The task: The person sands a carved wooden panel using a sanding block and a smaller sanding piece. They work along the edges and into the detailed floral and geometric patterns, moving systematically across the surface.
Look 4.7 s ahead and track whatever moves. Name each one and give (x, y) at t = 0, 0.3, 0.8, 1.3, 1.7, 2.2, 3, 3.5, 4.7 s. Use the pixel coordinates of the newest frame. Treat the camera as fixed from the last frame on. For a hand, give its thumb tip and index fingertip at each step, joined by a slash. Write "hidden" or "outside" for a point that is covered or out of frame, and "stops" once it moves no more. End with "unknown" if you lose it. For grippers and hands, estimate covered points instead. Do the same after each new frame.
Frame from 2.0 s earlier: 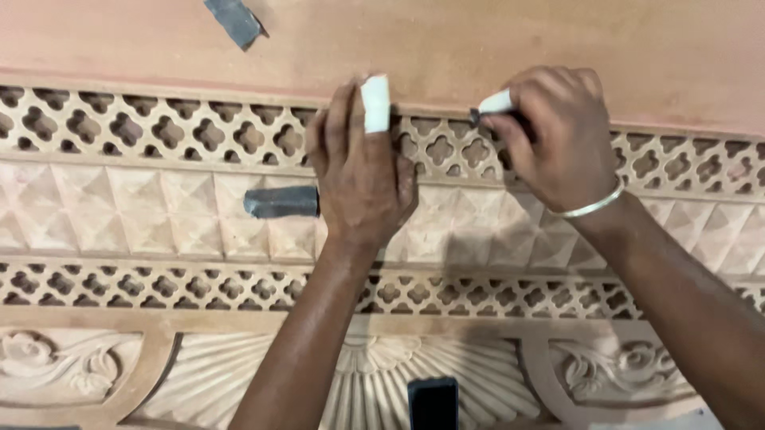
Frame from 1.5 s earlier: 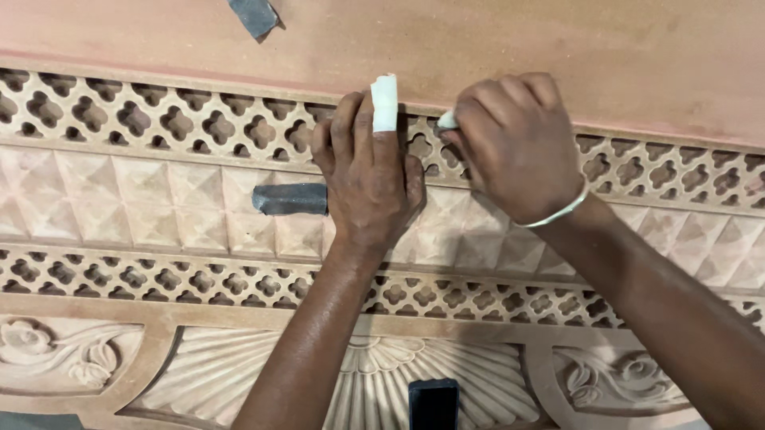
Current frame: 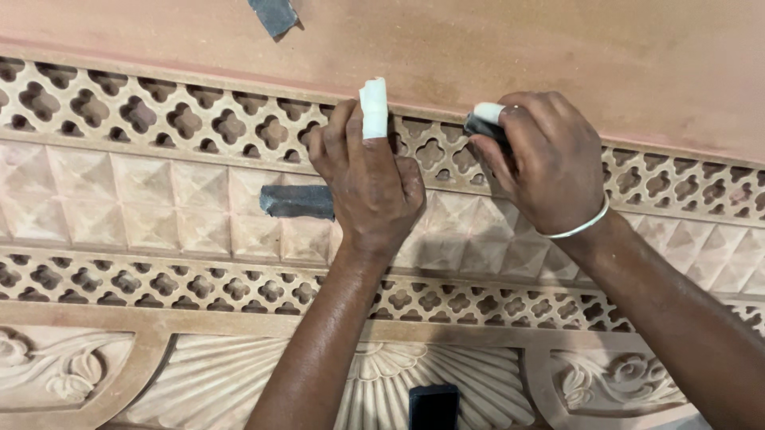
folded dark gray sandpaper: (488, 129) (460, 135) (454, 127) (498, 133) (430, 138) (449, 120) (471, 129) (461, 122) (441, 117)
left hand: (396, 157)/(370, 101) (398, 154)/(378, 100) (402, 159)/(378, 100) (394, 156)/(370, 105) (398, 157)/(373, 108) (389, 166)/(365, 114) (355, 132)/(321, 73) (361, 129)/(322, 69) (335, 111)/(304, 56)
right hand: (474, 142)/(500, 124) (461, 125)/(470, 121) (449, 125)/(471, 125) (471, 145)/(491, 117) (446, 135)/(447, 126) (431, 121)/(449, 127) (465, 140)/(488, 125) (440, 131)/(467, 126) (449, 115)/(462, 110)

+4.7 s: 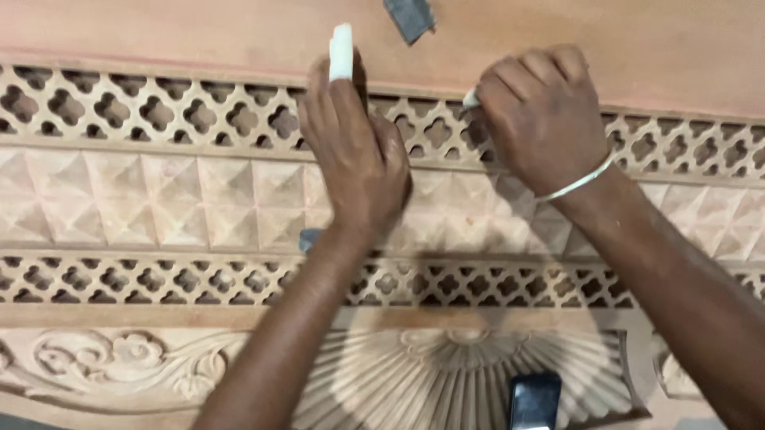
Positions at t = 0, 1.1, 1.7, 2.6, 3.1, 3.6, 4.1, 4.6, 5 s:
folded dark gray sandpaper: (470, 112) (450, 124) (426, 120) (417, 130) (402, 124) (432, 114) (422, 129) (413, 143) (405, 154)
left hand: (370, 112)/(342, 63) (378, 124)/(362, 53) (377, 126)/(361, 60) (337, 132)/(320, 76) (341, 119)/(315, 64) (335, 124)/(311, 66) (329, 132)/(312, 63) (335, 131)/(319, 63) (342, 127)/(326, 57)
right hand: (477, 110)/(490, 104) (442, 131)/(461, 111) (418, 130)/(436, 110) (424, 123)/(437, 119) (422, 117)/(426, 111) (412, 116)/(421, 115) (436, 119)/(434, 111) (420, 146)/(411, 142) (430, 145)/(419, 136)

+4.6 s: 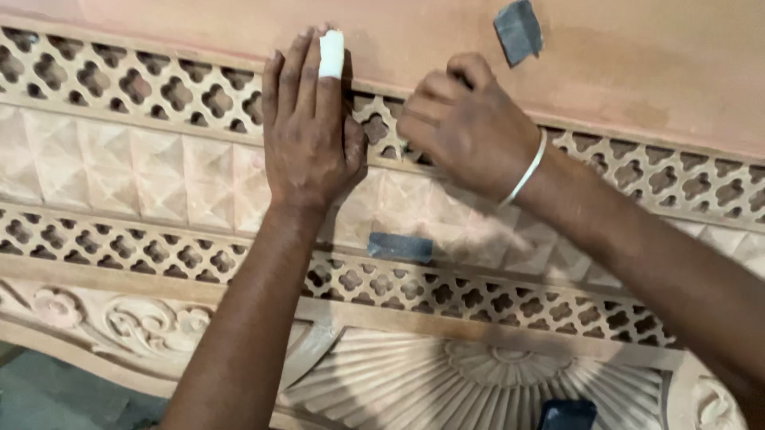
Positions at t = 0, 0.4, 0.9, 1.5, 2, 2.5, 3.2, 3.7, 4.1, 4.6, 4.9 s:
folded dark gray sandpaper: (416, 135) (407, 146) (422, 120) (412, 90) (421, 108) (365, 94) (351, 116) (341, 130) (371, 133) (336, 132) (315, 132)
left hand: (339, 117)/(327, 46) (346, 113)/(334, 41) (346, 116)/(334, 45) (344, 115)/(334, 44) (342, 117)/(330, 42) (324, 124)/(314, 49) (279, 143)/(281, 100) (309, 175)/(302, 108) (285, 147)/(267, 97) (249, 131)/(228, 73) (249, 126)/(223, 57)
right hand: (425, 139)/(416, 134) (434, 138)/(423, 128) (425, 126)/(436, 119) (412, 94)/(432, 97) (410, 102)/(428, 94) (392, 88)/(393, 77) (384, 101)/(385, 88) (354, 137)/(368, 131) (347, 129)/(359, 133) (371, 115)/(373, 109) (322, 131)/(337, 122)

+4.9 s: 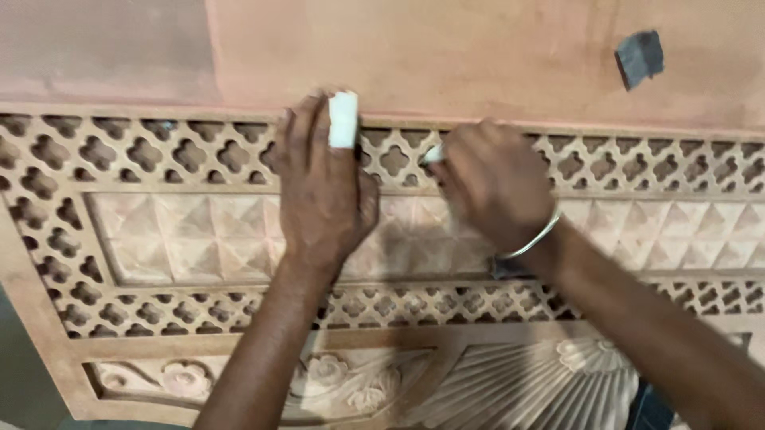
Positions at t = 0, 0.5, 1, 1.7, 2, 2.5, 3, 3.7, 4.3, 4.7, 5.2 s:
folded dark gray sandpaper: (430, 166) (462, 94) (427, 145) (442, 135) (461, 133) (495, 128) (437, 154) (362, 152) (314, 131) (299, 165) (263, 128)
left hand: (356, 166)/(339, 105) (354, 171)/(340, 103) (348, 162)/(319, 109) (361, 157)/(330, 98) (350, 166)/(319, 109) (327, 192)/(298, 150) (339, 209)/(344, 157) (234, 166)/(211, 119) (233, 165)/(202, 101) (231, 164)/(200, 108) (227, 162)/(196, 116)
right hand: (438, 165)/(453, 155) (432, 143)/(416, 137) (425, 139)/(438, 130) (424, 137)/(436, 133) (418, 144)/(422, 138) (474, 135)/(504, 114) (434, 167)/(453, 148) (386, 166)/(382, 142) (324, 142)/(318, 127) (305, 169)/(311, 162) (273, 132)/(284, 123)

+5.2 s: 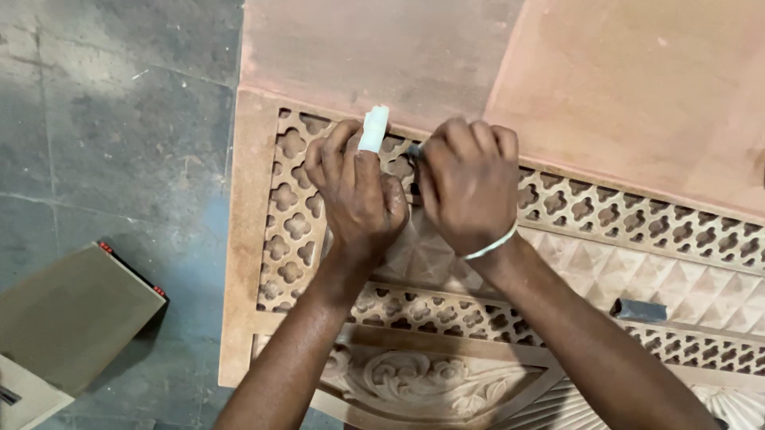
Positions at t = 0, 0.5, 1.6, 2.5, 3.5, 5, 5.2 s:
folded dark gray sandpaper: (415, 152) (442, 151) (508, 238) (558, 253) (607, 256) (419, 260) (386, 269)
left hand: (375, 175)/(371, 131) (367, 178)/(356, 139) (418, 209)/(412, 197) (434, 248)/(417, 197) (422, 272)/(407, 247) (370, 297)/(343, 265) (371, 299)/(339, 266)
right hand: (424, 157)/(436, 152) (425, 156)/(428, 152) (494, 252)/(514, 220) (498, 290)/(535, 227) (618, 276)/(618, 259) (418, 275)/(423, 254) (394, 275)/(397, 263)

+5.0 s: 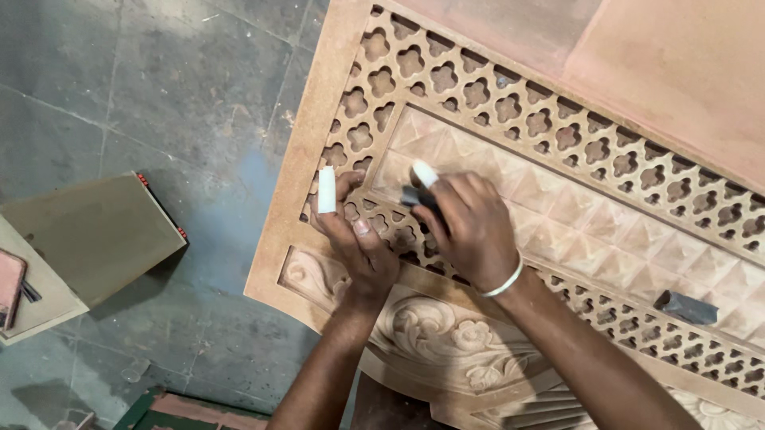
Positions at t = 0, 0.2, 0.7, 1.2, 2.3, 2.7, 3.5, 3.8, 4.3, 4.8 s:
folded dark gray sandpaper: (421, 198) (385, 195) (387, 204) (575, 292) hidden hidden hidden outside outside outside
rolled gray sandpaper strip: (686, 308) (686, 308) (686, 308) (686, 308) (686, 308) (686, 308) (686, 308) (686, 308) (719, 272) (760, 201)
left hand: (361, 216)/(341, 180) (362, 218)/(336, 179) (370, 215)/(351, 176) (439, 236)/(428, 206) (699, 319)/(704, 281) (659, 300)/(676, 265) outside outside outside outside
right hand: (417, 214)/(427, 193) (391, 203)/(397, 191) (407, 208)/(401, 195) (564, 288)/(569, 273) (669, 304)/(674, 294) (685, 286)/(686, 283) outside outside outside outside

